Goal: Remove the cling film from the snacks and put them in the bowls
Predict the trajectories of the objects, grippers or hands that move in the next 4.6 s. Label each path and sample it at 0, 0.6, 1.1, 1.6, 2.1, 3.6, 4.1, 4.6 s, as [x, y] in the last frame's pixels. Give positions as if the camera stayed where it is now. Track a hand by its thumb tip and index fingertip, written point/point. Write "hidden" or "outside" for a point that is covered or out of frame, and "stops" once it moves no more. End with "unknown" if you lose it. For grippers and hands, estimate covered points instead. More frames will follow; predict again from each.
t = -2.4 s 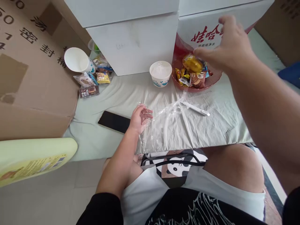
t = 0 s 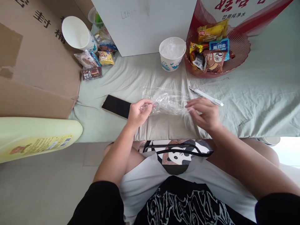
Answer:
clear cling film sheet: [168, 102] [174, 103] [179, 103] [176, 105] [175, 125] [173, 111] [171, 111] [172, 126]
left hand: [153, 106]/[153, 105] [146, 95]/[140, 94] [151, 92]/[148, 90] [157, 98]/[156, 90] [169, 106]/[167, 96] [164, 97]/[162, 107] [170, 108]/[161, 104] [176, 122]/[171, 117]
right hand: [186, 108]/[187, 114] [205, 103]/[208, 94] [212, 95]/[216, 89] [178, 127]/[172, 116] [181, 123]/[178, 119] unknown

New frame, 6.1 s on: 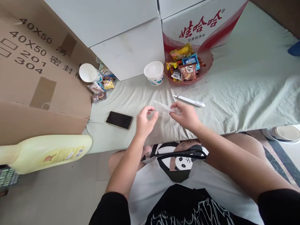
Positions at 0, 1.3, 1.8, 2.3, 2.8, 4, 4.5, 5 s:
white utility knife: [189, 101] [189, 101] [189, 101] [189, 101] [189, 101] [170, 99] [169, 96] [168, 97]
pair of small yellow snack packets: [108, 84] [108, 84] [108, 84] [107, 86] [138, 103] [155, 108] [151, 101] [154, 105]
clear cling film sheet: hidden hidden hidden [103, 88] [134, 104] [156, 106] [151, 96] [155, 103]
left hand: [159, 112]/[155, 109] [159, 69]/[159, 69] [127, 103]/[128, 112] [91, 104]/[101, 112] [102, 100]/[110, 110] [152, 114]/[147, 99] [143, 100]/[145, 101] [148, 104]/[151, 104]
right hand: [170, 115]/[171, 110] [185, 92]/[184, 93] [172, 113]/[172, 113] [109, 95]/[105, 91] [139, 111]/[137, 108] [172, 102]/[172, 100] [172, 101]/[170, 100] [169, 101]/[169, 102]

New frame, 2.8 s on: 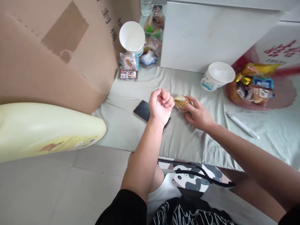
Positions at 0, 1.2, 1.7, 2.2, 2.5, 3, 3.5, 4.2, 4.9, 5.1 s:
white utility knife: [242, 126] [233, 115] [238, 113] [239, 113] [232, 116] [242, 117] [249, 120] stops
pair of small yellow snack packets: [181, 103] [205, 117] [204, 107] [203, 112] [204, 112] [205, 116] [222, 121] [215, 116] [208, 113] [208, 113]
clear cling film sheet: [181, 103] [212, 116] [213, 102] [210, 112] [209, 111] [209, 115] [215, 115] [213, 115] [201, 120] [201, 120]
left hand: [161, 83]/[162, 100] [204, 124]/[204, 104] [205, 104]/[199, 105] [202, 110]/[203, 111] [205, 120]/[207, 104] [205, 111]/[199, 110] [211, 111]/[206, 113] [203, 117]/[205, 105] [194, 114]/[186, 126] [197, 124]/[187, 133]
right hand: [185, 113]/[183, 108] [232, 119]/[227, 116] [236, 119]/[231, 116] [235, 118]/[230, 118] [232, 121]/[226, 115] [241, 120]/[236, 114] [230, 130]/[230, 114] [233, 130]/[232, 122] [215, 130]/[205, 118] [216, 127]/[210, 119]

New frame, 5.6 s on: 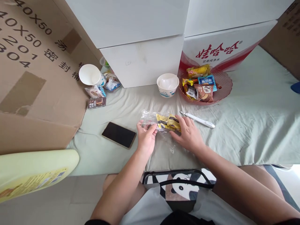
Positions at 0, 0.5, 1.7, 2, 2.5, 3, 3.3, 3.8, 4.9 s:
pair of small yellow snack packets: [168, 122] [173, 125] [201, 122] [215, 81] [220, 85] stops
clear cling film sheet: [160, 127] [159, 123] [138, 139] [149, 137] [167, 138] [172, 130] [174, 124] [173, 125] [177, 130]
left hand: [158, 125]/[146, 122] [164, 127]/[157, 114] [128, 114]/[127, 115] [141, 115]/[138, 117] [156, 124]/[155, 126] [156, 121]/[156, 120] [147, 119]/[141, 112] [143, 124]/[143, 121] [172, 133]/[173, 125]
right hand: [171, 131]/[174, 117] [169, 134]/[174, 118] [202, 108]/[198, 114] [233, 64]/[246, 57] [175, 133]/[174, 133] [197, 115]/[191, 124] [206, 112]/[212, 103] [204, 118]/[203, 119] [176, 128]/[178, 127]

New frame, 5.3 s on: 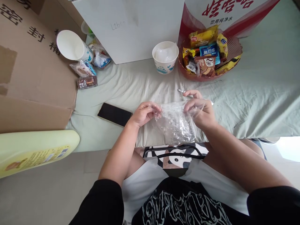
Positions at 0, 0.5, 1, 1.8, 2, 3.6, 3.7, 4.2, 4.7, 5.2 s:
clear cling film sheet: [174, 121] [165, 107] [166, 107] [168, 104] [167, 119] hidden [166, 50] stops
blue snack packet in cling film: [101, 59] [101, 59] [101, 59] [101, 59] [101, 59] [101, 59] [101, 59] [101, 59] [96, 63] [111, 79]
left hand: [157, 105]/[157, 110] [158, 106]/[155, 97] [159, 107]/[158, 103] [163, 109]/[158, 103] [173, 117]/[170, 113] unknown
right hand: [184, 107]/[184, 112] [174, 109]/[180, 93] [173, 108]/[172, 106] [172, 112]/[177, 113] [180, 119]/[177, 120] [195, 101]/[195, 105] [194, 100]/[194, 104] [177, 116]/[175, 115] [106, 78]/[96, 71] [117, 91]/[112, 89]

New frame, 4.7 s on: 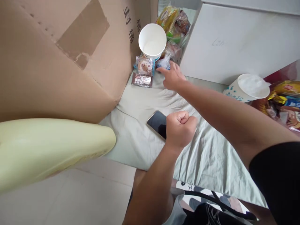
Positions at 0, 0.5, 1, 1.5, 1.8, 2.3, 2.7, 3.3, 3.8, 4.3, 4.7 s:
white utility knife: [272, 144] [272, 144] [272, 144] [272, 139] [262, 135] [264, 142] outside stops
blue snack packet in cling film: [164, 63] [172, 85] [247, 138] [246, 138] [243, 138] [241, 131] [257, 152] [259, 143] [264, 145] [267, 148] [252, 148]
left hand: [194, 121]/[176, 127] [194, 113]/[180, 121] [250, 149]/[234, 137] [240, 129]/[227, 121] [237, 143]/[235, 127] [244, 132]/[221, 124] [256, 147]/[234, 140] [214, 127]/[214, 116] [236, 143]/[233, 143] [224, 130]/[212, 135] [216, 137]/[203, 124]
right hand: [169, 82]/[159, 71] [175, 100]/[168, 95] [232, 155]/[223, 144] [279, 149]/[273, 139] [271, 144]/[259, 140] [269, 148]/[255, 141] [255, 158]/[248, 144] outside/[298, 144] [258, 155]/[260, 138] [270, 170]/[254, 170] [254, 164]/[240, 158]

